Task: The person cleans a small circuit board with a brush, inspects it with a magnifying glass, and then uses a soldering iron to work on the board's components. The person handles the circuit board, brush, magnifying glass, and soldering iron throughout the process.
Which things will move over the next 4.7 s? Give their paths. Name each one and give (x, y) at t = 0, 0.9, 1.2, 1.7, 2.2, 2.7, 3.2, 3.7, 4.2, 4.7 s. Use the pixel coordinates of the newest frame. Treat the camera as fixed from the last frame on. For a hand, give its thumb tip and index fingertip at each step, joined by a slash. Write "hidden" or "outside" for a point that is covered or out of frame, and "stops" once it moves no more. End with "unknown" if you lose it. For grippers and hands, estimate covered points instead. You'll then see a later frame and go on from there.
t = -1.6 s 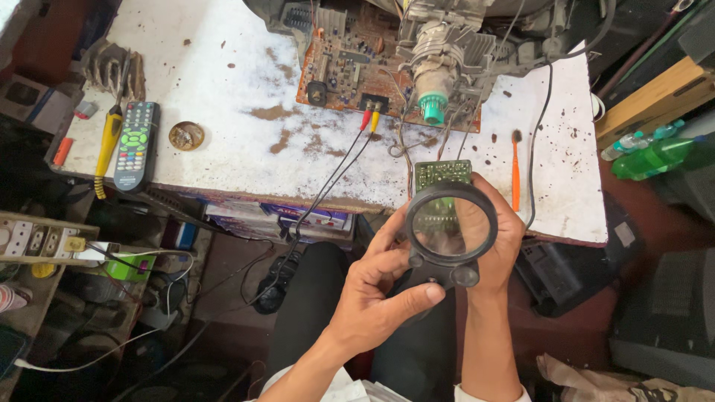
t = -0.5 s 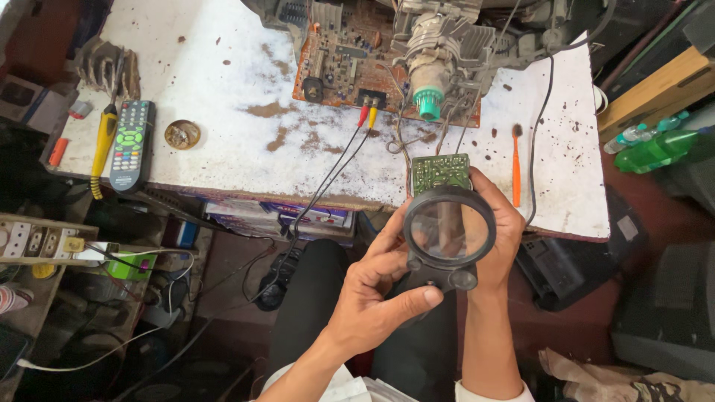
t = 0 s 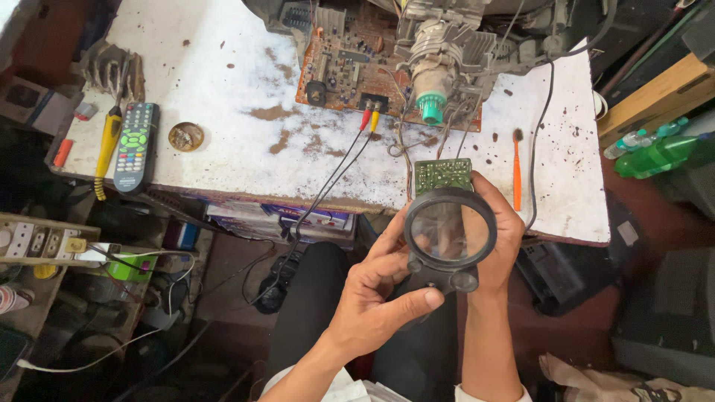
black magnifying glass: (446, 258) (374, 203) (346, 180) (433, 185) (389, 177) (374, 173) (369, 178) (442, 250) (447, 259) (444, 260)
small green circuit board: (444, 183) (480, 198) (497, 202) (497, 207) (464, 197) (450, 193) (451, 192) (447, 189) stops
left hand: (435, 297)/(442, 261) (380, 234)/(385, 218) (383, 220)/(365, 194) (473, 239)/(451, 196) (441, 216)/(414, 185) (424, 208)/(401, 185) (420, 211)/(396, 191) (454, 290)/(442, 261) (459, 301)/(445, 264) (457, 304)/(446, 260)
right hand: (466, 198)/(464, 175) (493, 201)/(489, 177) (508, 207)/(496, 190) (503, 210)/(493, 193) (477, 196)/(470, 181) (463, 192)/(461, 175) stops

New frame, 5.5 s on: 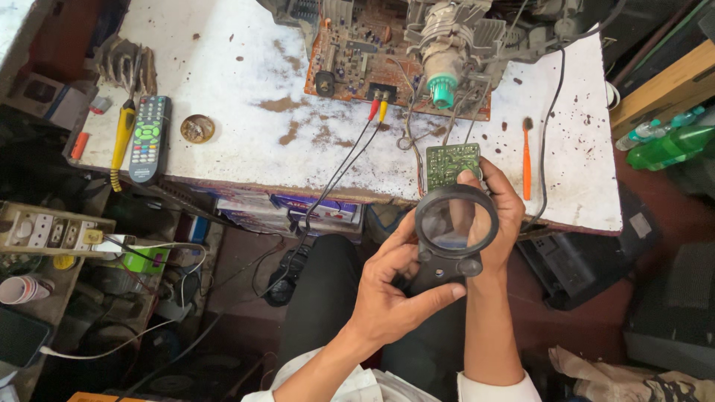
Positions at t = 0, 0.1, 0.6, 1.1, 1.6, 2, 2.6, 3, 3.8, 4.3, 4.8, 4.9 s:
black magnifying glass: (447, 254) (448, 252) (448, 254) (451, 258) (459, 249) (457, 248) (460, 243) (468, 239) (467, 230) (463, 231) (455, 232) (455, 232)
left hand: (459, 295)/(447, 261) (460, 294)/(447, 260) (457, 294)/(441, 267) (457, 296)/(450, 256) (469, 291)/(455, 256) (467, 289)/(451, 257) (471, 284)/(455, 249) (477, 283)/(463, 245) (476, 276)/(465, 237) (472, 277)/(461, 241) (467, 276)/(455, 236) (466, 276)/(455, 236)
right hand: (469, 176)/(466, 158) (469, 176)/(466, 160) (467, 178)/(454, 163) (476, 178)/(461, 161) (469, 182)/(456, 163) (478, 178)/(458, 167) (464, 190)/(455, 177) (469, 181)/(457, 181) (471, 170)/(459, 187) (473, 178)/(455, 189) (481, 180)/(453, 189) (481, 181)/(454, 188)

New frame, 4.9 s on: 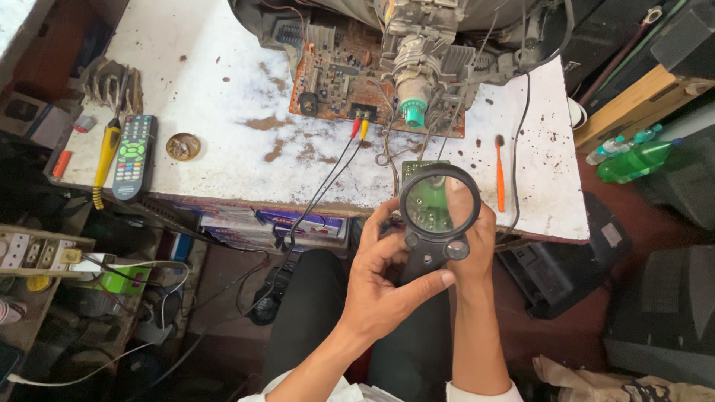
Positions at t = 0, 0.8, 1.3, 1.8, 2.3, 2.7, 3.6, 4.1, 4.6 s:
black magnifying glass: (435, 237) (287, 170) (259, 168) stops
small green circuit board: (425, 191) (420, 214) (433, 195) stops
left hand: (447, 279)/(435, 241) (300, 183)/(281, 187) (297, 276)/(291, 247) (297, 351)/(298, 317) (296, 197)/(291, 179) (320, 174)/(313, 162) (24, 320)/outside unknown
right hand: (459, 189)/(435, 197) (441, 229)/(428, 202) (490, 262)/(484, 246) (447, 237)/(446, 219) (436, 199)/(431, 185) (528, 241)/(526, 227) (491, 218)/(486, 206) (344, 224)/(335, 212) (142, 230)/(109, 191)

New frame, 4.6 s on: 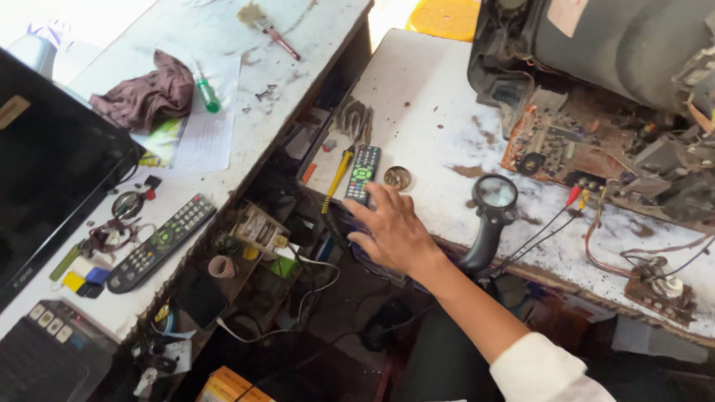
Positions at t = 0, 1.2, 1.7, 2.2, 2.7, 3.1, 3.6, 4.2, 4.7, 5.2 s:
black magnifying glass: (492, 218) (492, 218) (492, 218) (488, 219) (475, 236) (463, 219) (449, 219) stops
small green circuit board: (660, 294) (660, 294) (660, 294) (660, 294) (660, 294) (660, 294) (679, 301) (628, 263) stops
yellow soldering iron: (343, 165) (423, 240) (467, 226) outside outside outside outside outside outside outside
left hand: (196, 368)/(184, 357) (423, 280)/(412, 270) (414, 284)/(411, 282) (487, 256)/(456, 233) (470, 271)/(449, 253) (467, 247)/(447, 226) (627, 334)/(660, 288) (626, 283)/(603, 233) (624, 301)/(612, 227) (623, 299)/(604, 229)
right hand: (356, 237)/(349, 200) (415, 249)/(420, 236) (469, 219)/(463, 216) outside outside outside outside outside outside outside

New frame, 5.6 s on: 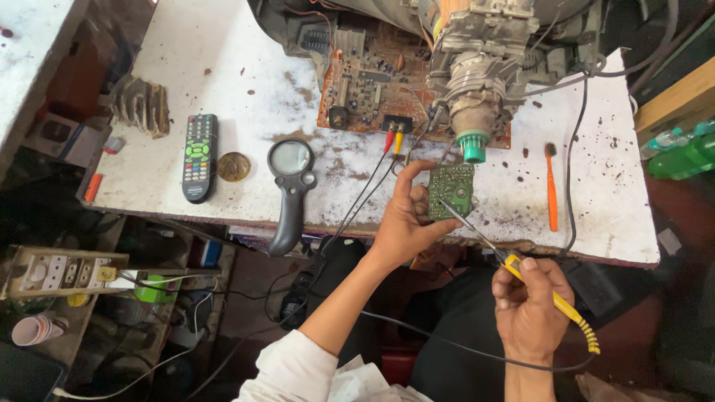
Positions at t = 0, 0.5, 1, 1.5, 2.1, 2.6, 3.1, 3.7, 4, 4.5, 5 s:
small green circuit board: (450, 191) (451, 191) (451, 192) (447, 188) (459, 184) (456, 186) (456, 182) (456, 178) (455, 177) (456, 182) (459, 182)
yellow soldering iron: (514, 265) (516, 264) (509, 266) (529, 272) (254, 149) (236, 167) (538, 296) (580, 237) (579, 270) (571, 260) (526, 249)
small round flux tin: (232, 166) (232, 166) (232, 166) (232, 166) (232, 166) (351, 226) (496, 300) (514, 197) stops
left hand: (458, 226)/(433, 165) (459, 227)/(434, 165) (460, 224)/(435, 164) (455, 220)/(428, 158) (461, 221)/(443, 159) (453, 221)/(441, 159) (459, 212)/(431, 152) (460, 210)/(440, 146) (457, 209)/(432, 148) (459, 212)/(443, 151) (462, 214)/(447, 152)
right hand: (530, 260)/(523, 269) (533, 259)/(527, 268) (529, 258)/(516, 276) (552, 268)/(536, 274) (248, 197)/(244, 168) (237, 172)/(218, 148) (486, 319)/(520, 310) (566, 227)/(575, 209) (593, 271)/(588, 259) (590, 256)/(581, 260) (547, 245)/(534, 250)

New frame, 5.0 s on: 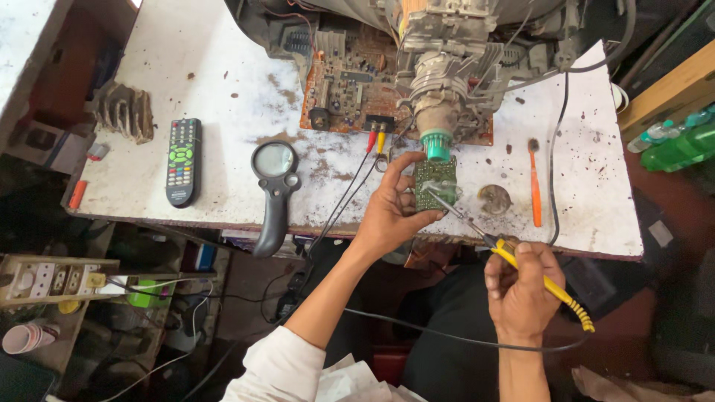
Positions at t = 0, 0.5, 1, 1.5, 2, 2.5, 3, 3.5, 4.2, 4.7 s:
yellow soldering iron: (505, 250) (502, 249) (499, 250) (501, 251) (500, 254) (488, 263) (506, 257) (501, 254) stops
right hand: (525, 246)/(514, 252) (521, 244)/(512, 247) (521, 244)/(513, 250) (522, 247)/(513, 253) (523, 250)/(512, 255) (505, 262)/(497, 266) (529, 254)/(518, 262) (522, 252)/(513, 258) (519, 253)/(508, 259) (519, 254)/(507, 260)

